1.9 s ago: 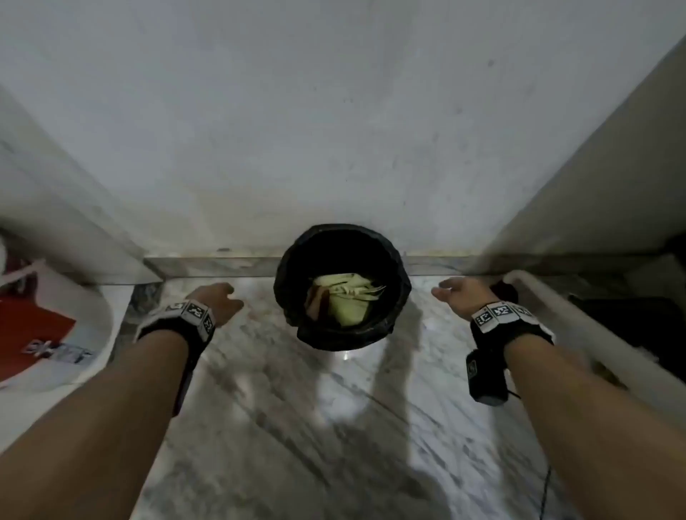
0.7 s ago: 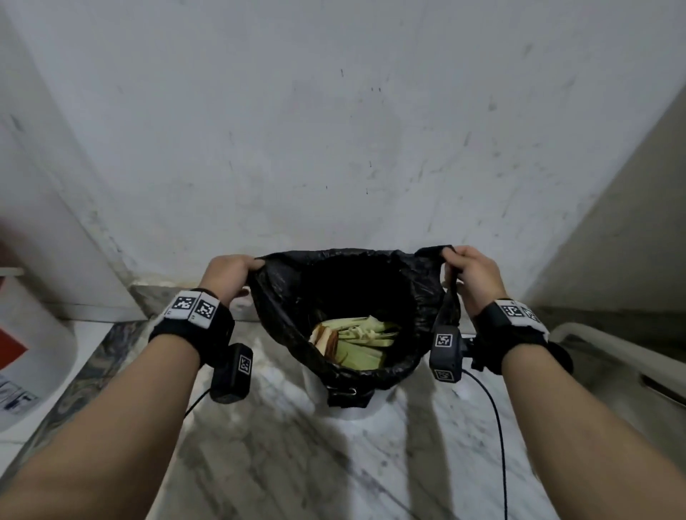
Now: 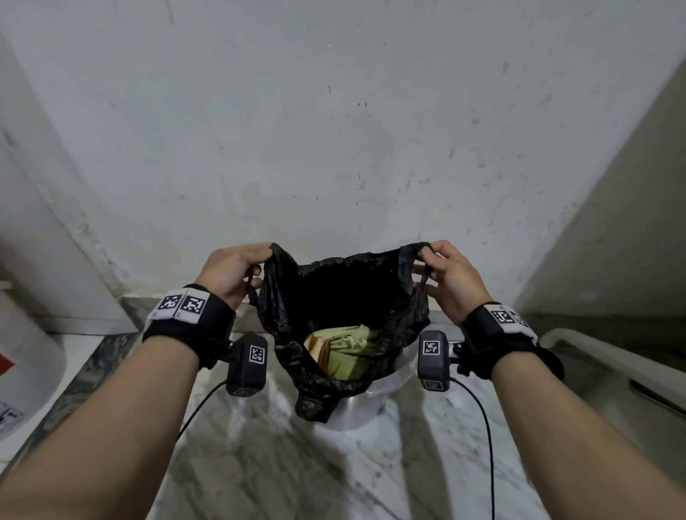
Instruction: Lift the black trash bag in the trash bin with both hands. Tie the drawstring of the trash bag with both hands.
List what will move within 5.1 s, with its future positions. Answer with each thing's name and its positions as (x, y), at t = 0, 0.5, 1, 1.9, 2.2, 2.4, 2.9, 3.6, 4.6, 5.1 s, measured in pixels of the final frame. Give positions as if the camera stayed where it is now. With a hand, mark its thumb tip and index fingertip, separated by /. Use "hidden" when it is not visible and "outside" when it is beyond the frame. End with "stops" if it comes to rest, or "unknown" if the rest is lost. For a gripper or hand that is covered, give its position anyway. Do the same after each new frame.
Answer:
black trash bag: (343, 327) (347, 319) (345, 320) (349, 319) (349, 321) (349, 328) (353, 335) (360, 335) (349, 339) (345, 344)
left hand: (271, 256)/(276, 252) (230, 290)/(238, 283) (261, 253)/(265, 253) (230, 269)/(232, 263) (220, 269)/(220, 273) (205, 294)/(202, 305) (285, 235)/(305, 221) (387, 266)/(391, 268) (286, 276)/(296, 279) (308, 282)/(282, 299)
right hand: (420, 249)/(425, 256) (459, 264)/(457, 268) (425, 254)/(422, 258) (482, 260)/(479, 261) (481, 265)/(482, 268) (482, 277)/(489, 286) (451, 260)/(431, 249) (387, 285)/(362, 244) (406, 301)/(440, 301) (407, 285)/(424, 282)

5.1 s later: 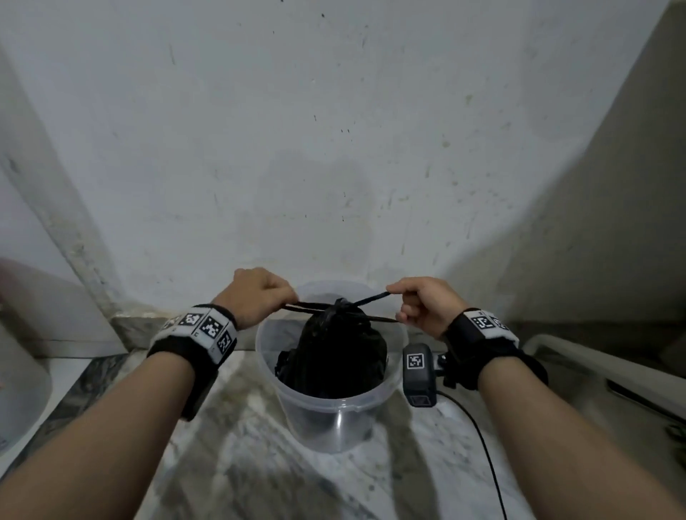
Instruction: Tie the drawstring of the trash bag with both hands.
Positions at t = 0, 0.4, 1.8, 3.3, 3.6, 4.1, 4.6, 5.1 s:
black trash bag: (334, 352) (336, 353) (343, 358) (348, 358) (347, 358) (346, 358) (349, 357) (352, 361)
left hand: (298, 294)/(273, 309) (298, 303)/(270, 325) (305, 319)/(277, 327) (365, 290)/(357, 286) (362, 300)/(358, 305) (316, 301)/(311, 302) (353, 287)/(357, 290) (352, 309)/(360, 312)
right hand: (391, 294)/(406, 291) (400, 278)/(409, 283) (376, 295)/(365, 279) (356, 297)/(355, 296) (358, 287)/(357, 291) (379, 281)/(381, 291) (368, 283)/(372, 294) (368, 289)/(376, 299)

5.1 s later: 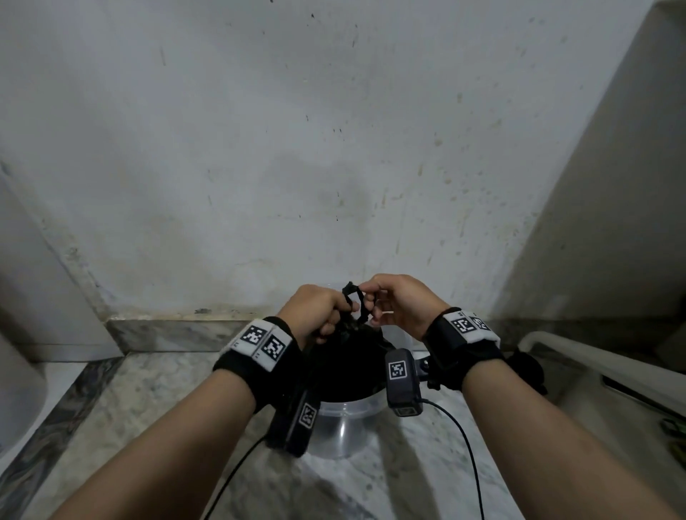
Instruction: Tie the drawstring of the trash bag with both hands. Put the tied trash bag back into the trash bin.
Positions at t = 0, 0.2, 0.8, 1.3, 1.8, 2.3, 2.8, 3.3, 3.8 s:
black trash bag: (345, 359) (343, 360) (335, 353) (333, 352) (331, 354) (332, 345) stops
left hand: (346, 308)/(354, 310) (338, 295)/(354, 298) (301, 286)/(296, 294) (284, 305)/(278, 312) (295, 304)/(287, 313) (275, 340)/(272, 330) (269, 334)/(263, 315) (271, 332)/(264, 314) (269, 326)/(264, 315)
right hand: (362, 288)/(369, 297) (372, 281)/(379, 290) (349, 300)/(375, 298) (385, 304)/(392, 307) (384, 301)/(395, 297) (398, 336)/(402, 324) (397, 335)/(395, 312) stops

